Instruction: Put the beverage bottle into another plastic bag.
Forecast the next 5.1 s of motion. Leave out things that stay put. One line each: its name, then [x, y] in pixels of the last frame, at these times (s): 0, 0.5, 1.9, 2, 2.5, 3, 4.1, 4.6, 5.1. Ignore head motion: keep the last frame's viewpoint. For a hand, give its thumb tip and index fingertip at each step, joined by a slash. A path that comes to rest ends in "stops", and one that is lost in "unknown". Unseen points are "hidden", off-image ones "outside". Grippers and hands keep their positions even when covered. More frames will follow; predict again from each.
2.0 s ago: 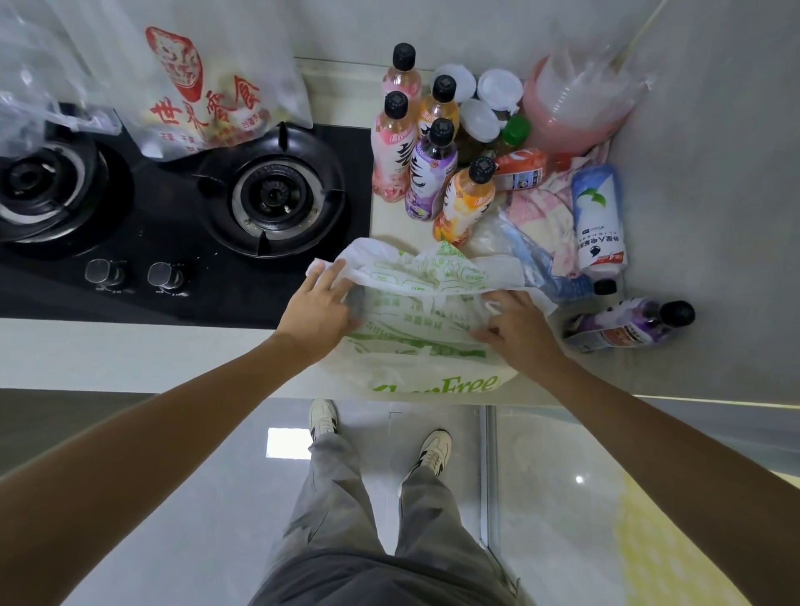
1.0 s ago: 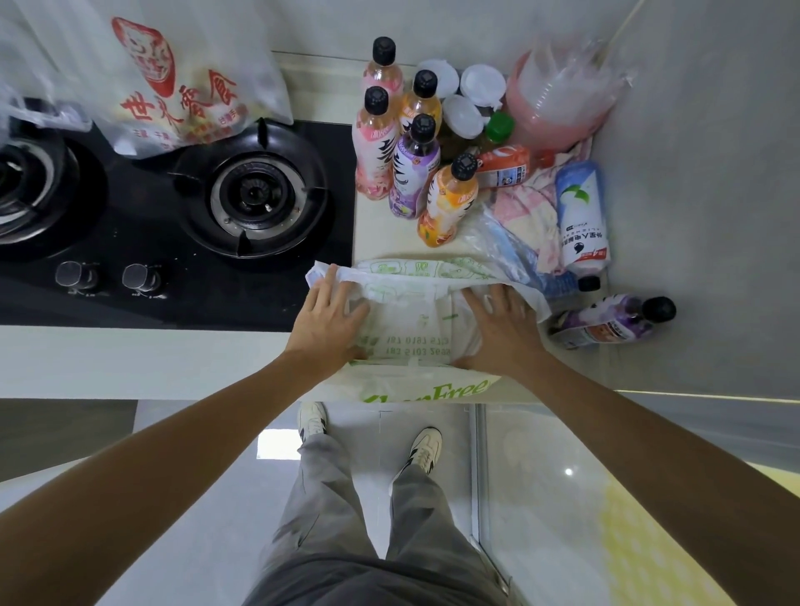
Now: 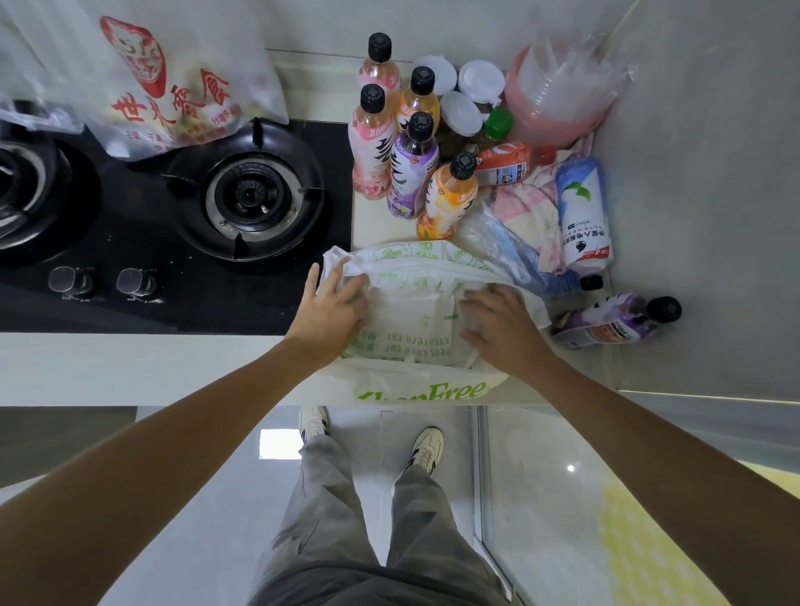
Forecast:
purple drink bottle: [412, 166] [412, 166] [412, 166] [412, 166] [412, 166] [412, 166] [414, 179] [404, 223] [404, 285]
orange drink bottle: [448, 197] [448, 197] [448, 197] [448, 197] [448, 197] [448, 197] [454, 195] [480, 240] [450, 282]
left hand: [356, 324]/[352, 312] [358, 345]/[364, 296] [368, 313]/[364, 286] [370, 316]/[367, 277] [374, 316]/[368, 275] [378, 318]/[372, 272] [432, 147]/[429, 120] [432, 187]/[413, 159] [424, 270]/[415, 249]
right hand: [462, 336]/[462, 304] [480, 331]/[481, 313] [459, 338]/[467, 288] [458, 353]/[467, 288] [453, 348]/[464, 284] [445, 313]/[459, 264] [467, 167]/[490, 157] [491, 208]/[518, 204] [452, 267]/[477, 264]

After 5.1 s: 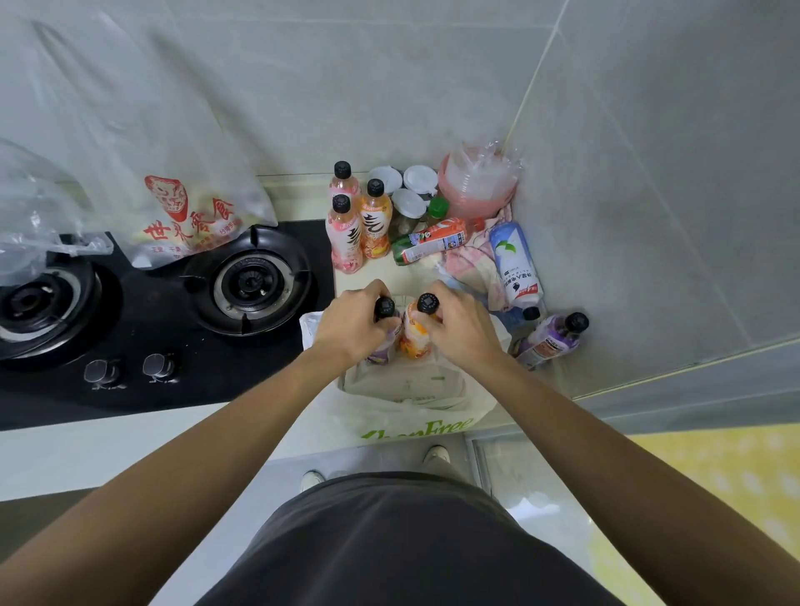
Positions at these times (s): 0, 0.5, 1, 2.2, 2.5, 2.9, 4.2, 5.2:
purple drink bottle: [382, 335] [386, 305] [384, 302] [386, 293] stops
orange drink bottle: [419, 327] [415, 308] [416, 303] [421, 295] stops
red-capped bottle with red label: [431, 241] [431, 241] [431, 241] [459, 228] [465, 225] [446, 232] [436, 216] [385, 335]
blue and white drink bottle: [515, 266] [515, 266] [515, 266] [515, 266] [514, 249] [507, 256] [500, 273] [427, 339]
left hand: [394, 318]/[385, 303] [391, 292]/[384, 276] [394, 284]/[384, 273] [457, 238]/[454, 223] [470, 244]/[468, 229] [460, 244]/[465, 220] [461, 198]/[447, 179] [410, 329]/[398, 309]
right hand: [414, 312]/[433, 308] [419, 295]/[432, 286] [421, 291]/[429, 272] [476, 245]/[479, 248] [503, 271]/[520, 265] [497, 274]/[534, 256] [495, 269]/[523, 240] [422, 346]/[441, 312]

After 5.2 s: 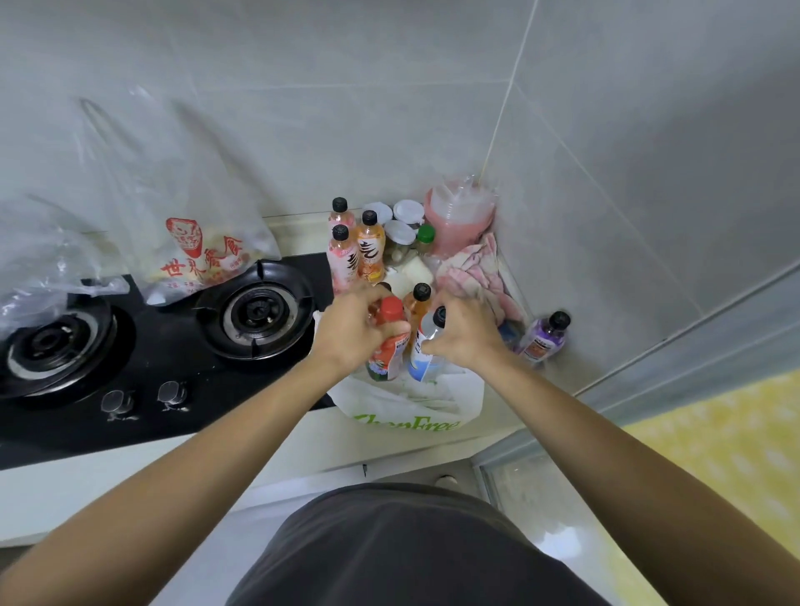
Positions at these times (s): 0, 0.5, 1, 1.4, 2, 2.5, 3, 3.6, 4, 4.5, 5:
pink drink bottle: [342, 259] [342, 259] [342, 259] [342, 259] [345, 260] [347, 267] [332, 268] [329, 315] [349, 346] [355, 349] [356, 347]
orange drink bottle: [370, 246] [370, 246] [370, 246] [370, 246] [370, 247] [369, 255] [371, 256] [344, 275] [345, 297] [344, 307] [350, 306]
left hand: [410, 328]/[398, 312] [399, 351]/[392, 330] [400, 343]/[393, 320] [380, 305]/[370, 316] [345, 249]/[339, 221] [353, 237]/[340, 230] [338, 238]/[324, 236] [326, 276]/[313, 281] [350, 314]/[334, 313] [361, 326]/[344, 320] [362, 324]/[349, 315]
right hand: [422, 348]/[437, 315] [420, 350]/[426, 313] [412, 353]/[426, 317] [407, 314]/[421, 296] [375, 234]/[373, 209] [375, 228]/[367, 216] [370, 226]/[380, 218] [332, 244]/[345, 236] [336, 284]/[350, 274] [344, 294]/[345, 280] [348, 299]/[348, 287]

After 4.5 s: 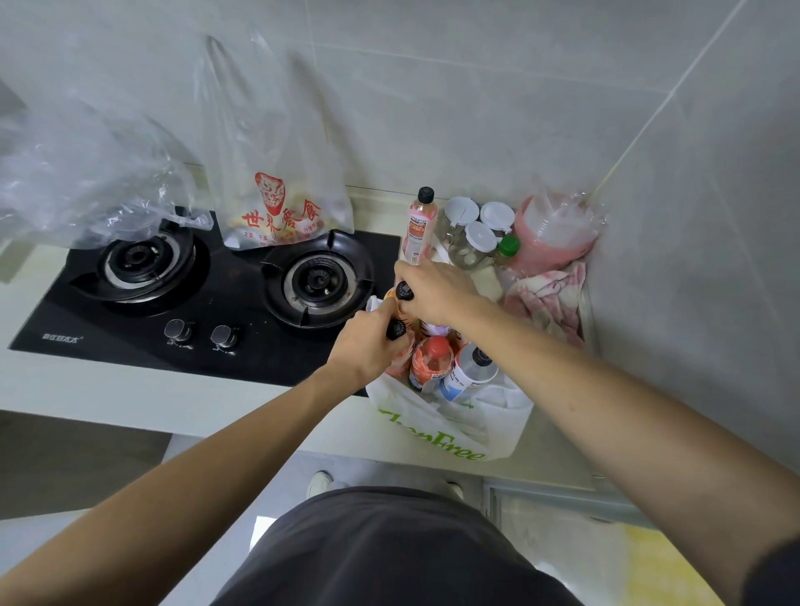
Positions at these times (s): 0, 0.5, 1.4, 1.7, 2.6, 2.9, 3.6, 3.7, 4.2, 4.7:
pink drink bottle: [420, 226] [420, 226] [420, 226] [420, 226] [420, 226] [430, 238] [428, 235] [428, 235] [471, 233] [531, 304]
purple drink bottle: [596, 408] [596, 408] [596, 408] [596, 408] [596, 408] [596, 408] [586, 401] [585, 395] [584, 359] [556, 364]
left hand: [410, 336]/[395, 325] [412, 333]/[401, 322] [420, 336]/[407, 319] [419, 340]/[412, 318] [446, 234]/[438, 217] [448, 210]/[446, 178] [428, 217]/[426, 212] [432, 215]/[430, 209] [495, 203]/[479, 189] [566, 268]/[539, 256]
right hand: [403, 296]/[408, 282] [406, 302]/[409, 290] [412, 304]/[409, 294] [412, 297]/[407, 290] [550, 298]/[554, 304] [610, 356]/[615, 372] [598, 360]/[612, 371] [591, 355]/[611, 364] [604, 328]/[626, 337] [560, 328]/[581, 336]

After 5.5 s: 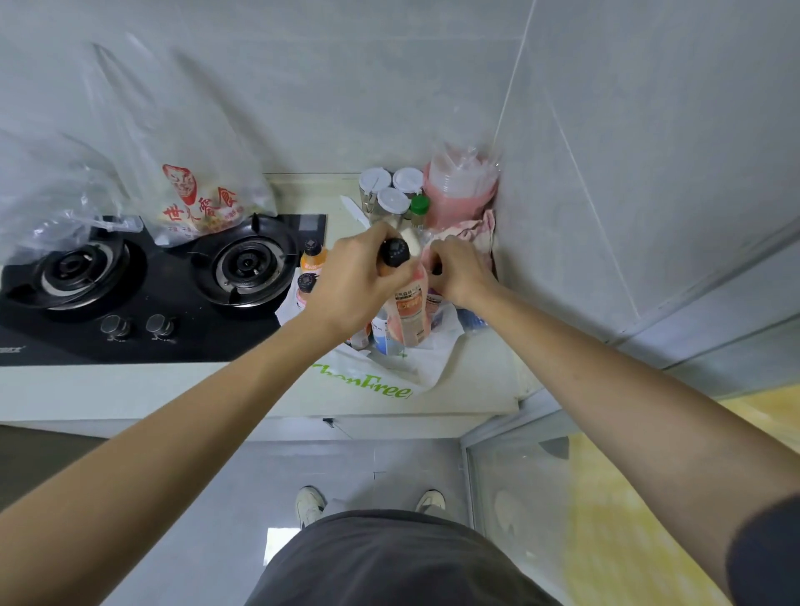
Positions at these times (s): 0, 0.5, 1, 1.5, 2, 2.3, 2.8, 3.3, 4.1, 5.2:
white plastic bag with green print: [379, 362] [379, 362] [379, 362] [375, 358] [371, 359] [381, 360] [368, 353] [370, 355] [353, 297] [350, 299]
pink drink bottle: [405, 297] [396, 342] [406, 351] [408, 351] [409, 349] [408, 341] [408, 341] [408, 341] [408, 341] hidden
left hand: [415, 260]/[396, 257] [407, 326]/[397, 315] [410, 343]/[403, 333] [416, 340]/[405, 332] [419, 336]/[408, 327] [411, 332]/[396, 322] [263, 284]/[262, 285] [303, 267]/[298, 264] [289, 163]/[298, 156] [283, 143]/[276, 145]
right hand: [426, 278]/[432, 276] [417, 288]/[426, 283] [427, 290]/[425, 265] [440, 351]/[435, 335] [446, 349]/[445, 346] [472, 325]/[457, 310] [458, 301]/[454, 294] [449, 293]/[450, 282] [447, 222]/[436, 204] [407, 172]/[411, 201]

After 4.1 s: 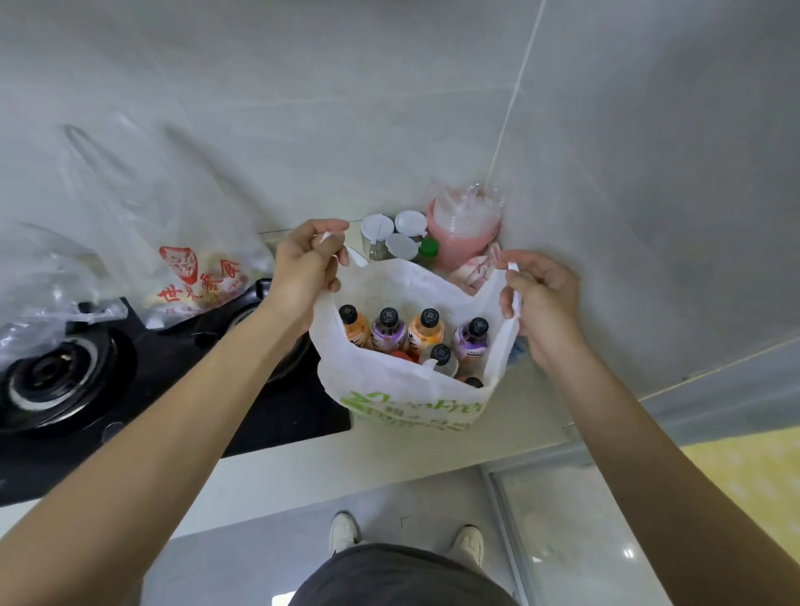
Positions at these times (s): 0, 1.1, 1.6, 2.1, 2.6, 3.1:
white plastic bag with green print: [408, 362] [436, 405] [433, 391] [415, 333] [387, 272] [397, 270]
purple drink bottle: [389, 331] [389, 331] [376, 303] [365, 276] [354, 250] hidden
orange drink bottle: [426, 331] [426, 331] [413, 322] [401, 298] [386, 258] [383, 249]
blue and white drink bottle: [439, 361] [439, 361] [436, 349] [421, 318] [396, 274] [411, 277]
purple drink bottle: [471, 341] [471, 341] [460, 335] [442, 300] [435, 281] [428, 264]
left hand: [337, 240]/[346, 232] [350, 229]/[343, 232] [364, 185]/[362, 179] [365, 137]/[359, 124] [366, 105]/[368, 106] [381, 131]/[393, 132]
right hand: [510, 279]/[499, 265] [484, 243]/[486, 270] [470, 215]/[465, 234] [449, 164]/[442, 184] [436, 134]/[432, 155] [446, 165]/[444, 173]

